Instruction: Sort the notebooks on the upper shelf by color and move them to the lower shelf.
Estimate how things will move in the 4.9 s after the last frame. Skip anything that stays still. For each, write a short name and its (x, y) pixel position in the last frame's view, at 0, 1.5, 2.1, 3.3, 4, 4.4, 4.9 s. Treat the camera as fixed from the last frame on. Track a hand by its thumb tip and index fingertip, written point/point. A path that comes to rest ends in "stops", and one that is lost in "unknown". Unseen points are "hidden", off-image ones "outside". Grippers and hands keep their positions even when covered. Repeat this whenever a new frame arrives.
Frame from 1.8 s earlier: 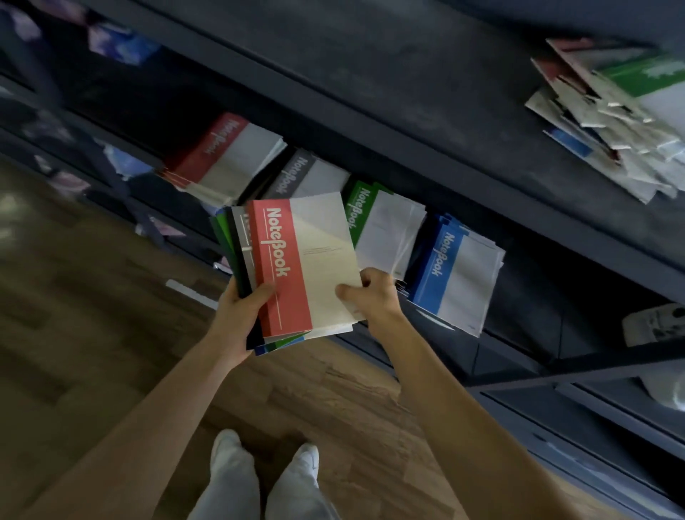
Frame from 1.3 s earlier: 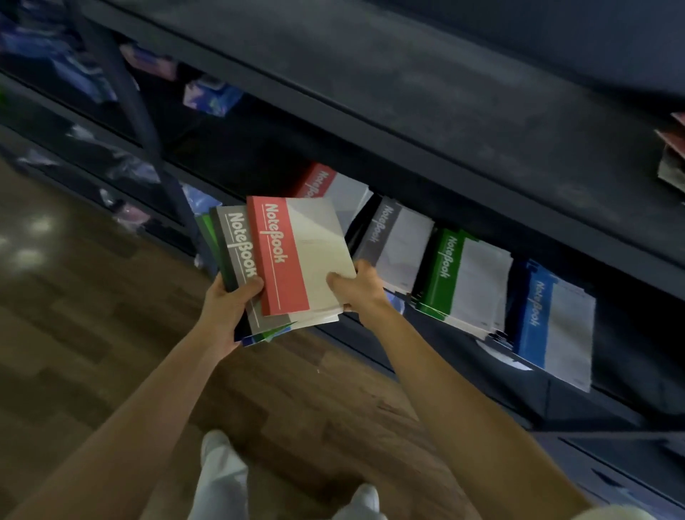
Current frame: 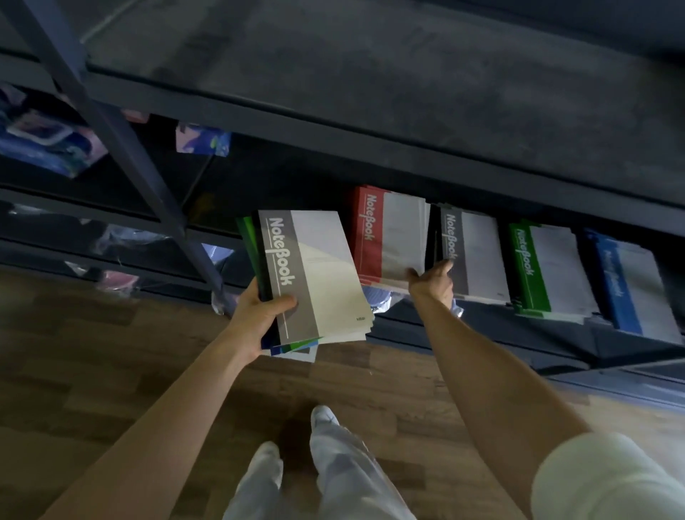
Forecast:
gray notebook: (314, 274) (506, 273) (477, 253) (486, 253) stops
green notebook: (250, 244) (414, 286) (400, 303) (556, 309) (547, 267) (549, 255) (549, 255)
blue notebook: (281, 350) (421, 355) (407, 373) (537, 323) (544, 314) (595, 306) (656, 309)
left hand: (297, 301)/(288, 273) (437, 315)/(423, 289) (422, 332)/(406, 308) (546, 341)/(530, 322) (542, 333)/(525, 312) (599, 321)/(580, 304) (622, 342)/(630, 326)
right hand: (410, 271)/(438, 270) (524, 298)/(531, 290) (494, 290)/(495, 283) (610, 344)/(608, 341) (600, 315)/(593, 312) (608, 324)/(602, 322) outside

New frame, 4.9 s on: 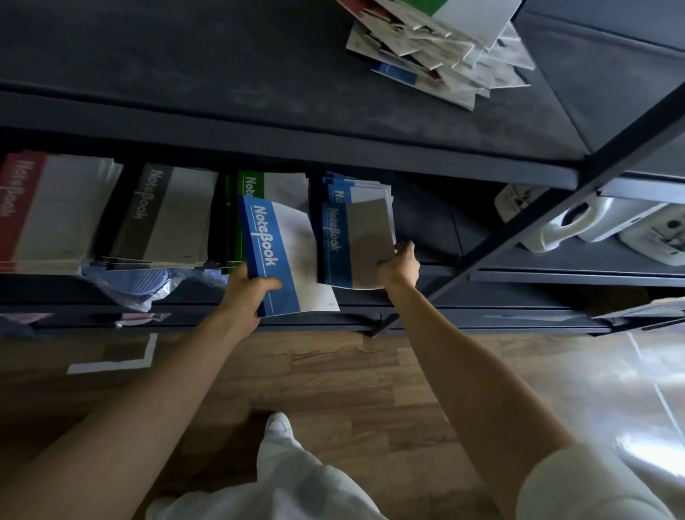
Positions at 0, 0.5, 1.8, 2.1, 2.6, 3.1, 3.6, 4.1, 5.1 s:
blue notebook: (287, 257) (299, 251) (363, 235) (363, 235) (363, 235) (363, 235) (363, 231) (362, 221) (364, 228)
left hand: (283, 283)/(277, 265) (284, 271)/(275, 256) (274, 322)/(247, 276) (258, 390)/(224, 330) (287, 406)/(253, 346) (299, 320)/(272, 281) (301, 309)/(276, 274) (298, 307)/(273, 272) (300, 273)/(246, 166)
right hand: (389, 264)/(395, 251) (382, 254)/(388, 248) (334, 299)/(349, 264) (301, 369)/(318, 320) (325, 381)/(341, 337) (336, 306)/(348, 284) (349, 285)/(346, 249) (347, 269)/(342, 236) (338, 223)/(375, 148)

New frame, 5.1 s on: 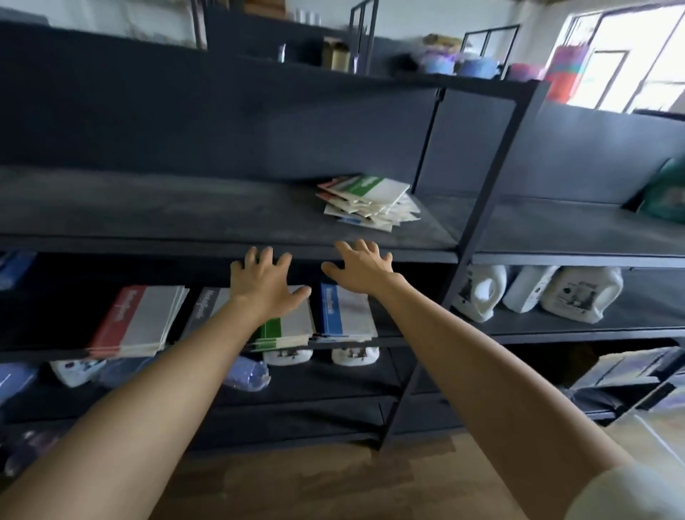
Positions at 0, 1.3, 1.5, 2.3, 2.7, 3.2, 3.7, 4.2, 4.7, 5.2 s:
green notebook: (371, 190) (372, 184) (369, 179) (300, 178) (306, 180) hidden hidden hidden hidden hidden
gray notebook: hidden hidden hidden (362, 183) (358, 184) (321, 188) (293, 186) (300, 191) hidden hidden
red notebook: hidden hidden hidden (327, 169) (327, 169) (327, 169) (355, 181) (311, 170) (312, 189) (305, 190)
left hand: (310, 284)/(286, 250) (347, 193)/(343, 184) (346, 182)/(341, 179) (286, 181)/(291, 177) (291, 180)/(296, 175) (307, 188)/(308, 183) (284, 186)/(284, 187) (282, 166)/(294, 176) (297, 183)/(293, 186) (290, 184)/(285, 185)
right hand: (323, 263)/(336, 241) (383, 214)/(370, 192) (386, 191)/(377, 192) (354, 206)/(357, 192) (369, 185)/(364, 188) (337, 200)/(327, 188) (344, 198)/(355, 197) (334, 187)/(323, 183) (365, 195)/(368, 195) (356, 185)/(358, 187)

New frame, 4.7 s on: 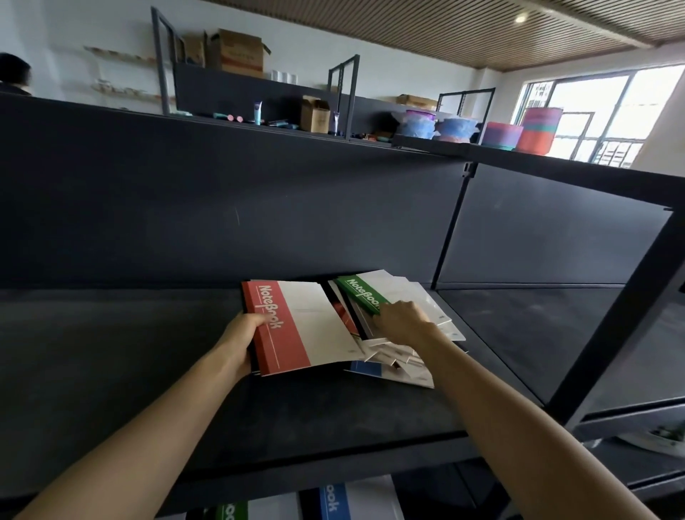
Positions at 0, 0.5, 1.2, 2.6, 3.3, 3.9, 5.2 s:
red notebook: (303, 325) (290, 325) (260, 364) (242, 378) (245, 378) (213, 435) hidden
green notebook: (385, 295) (388, 289) (289, 328) (269, 339) (272, 336) (250, 431) hidden
gray notebook: hidden (360, 299) (384, 302) (373, 303) (380, 302) (211, 346) outside
left hand: (278, 315)/(270, 312) (266, 316)/(257, 311) (265, 322)/(265, 322) (250, 330)/(252, 329) (255, 330)/(254, 326) (212, 359)/(221, 359) outside
right hand: (382, 316)/(384, 311) (371, 307)/(371, 305) (345, 316)/(358, 305) (360, 312)/(371, 317) (366, 320)/(361, 304) (201, 372)/(218, 371) outside

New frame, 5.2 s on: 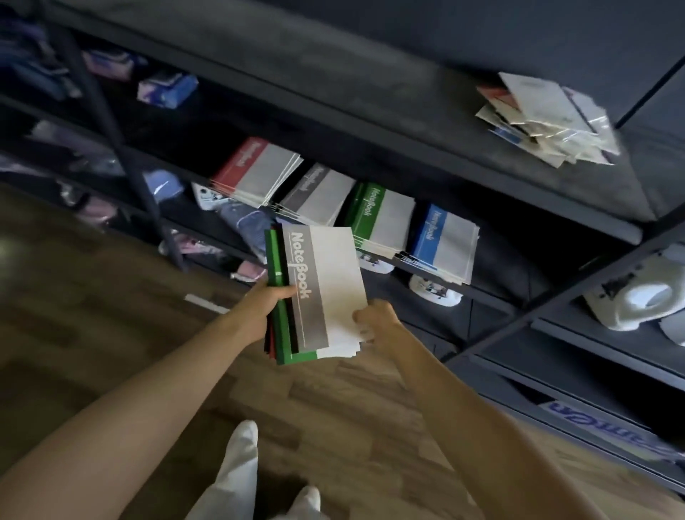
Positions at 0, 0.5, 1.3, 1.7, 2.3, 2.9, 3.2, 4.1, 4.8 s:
red notebook: (272, 343) hidden hidden hidden hidden (313, 210) (343, 226) (318, 233) (297, 211)
green notebook: (280, 311) (235, 259) (245, 203) (257, 189) (264, 179) (343, 216) (389, 228) (384, 215) (382, 215)
gray notebook: (324, 286) (276, 243) (319, 192) (320, 187) (320, 175) stops
left hand: (299, 291)/(300, 284) (245, 252)/(250, 257) (229, 203)/(230, 203) (242, 190)/(243, 189) (244, 180)/(243, 173) (301, 185)/(301, 191) (333, 209)/(329, 208) (310, 221)/(305, 213) (276, 199)/(273, 189)
right hand: (354, 321)/(356, 315) (307, 278)/(304, 272) (330, 222)/(337, 213) (328, 210)/(335, 209) (276, 189)/(293, 192) (347, 221)/(364, 223) (401, 239)/(417, 233) (381, 221)/(385, 233) (310, 196)/(324, 197)

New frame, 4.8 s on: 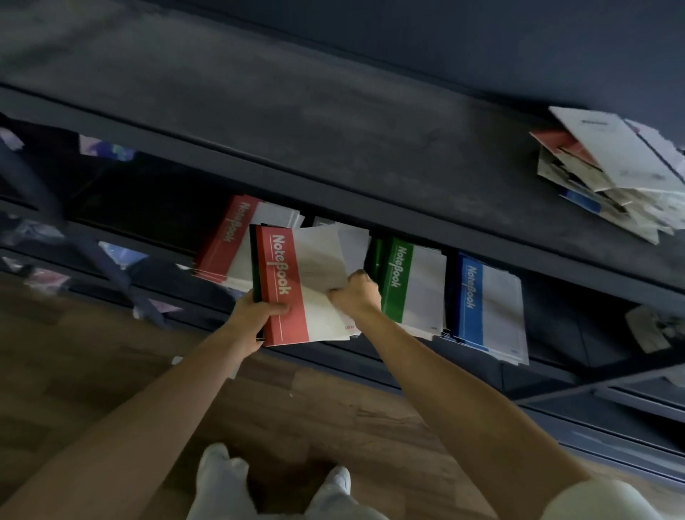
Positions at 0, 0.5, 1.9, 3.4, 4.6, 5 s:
green notebook: hidden (144, 215) (219, 215) (303, 276) (423, 290) (423, 290)
gray notebook: hidden (164, 242) (264, 256) (344, 260) stops
red notebook: (306, 285) (247, 260) (243, 239) stops
left hand: (292, 311)/(283, 287) (160, 254)/(170, 248) (231, 270)/(235, 260) (292, 301)/(290, 281) (394, 302)/(378, 286) (438, 341)/(439, 303)
right hand: (330, 289)/(346, 283) (246, 261)/(257, 254) (274, 267)/(289, 263) (322, 302)/(329, 306) (467, 320)/(477, 304) (460, 319)/(468, 300)

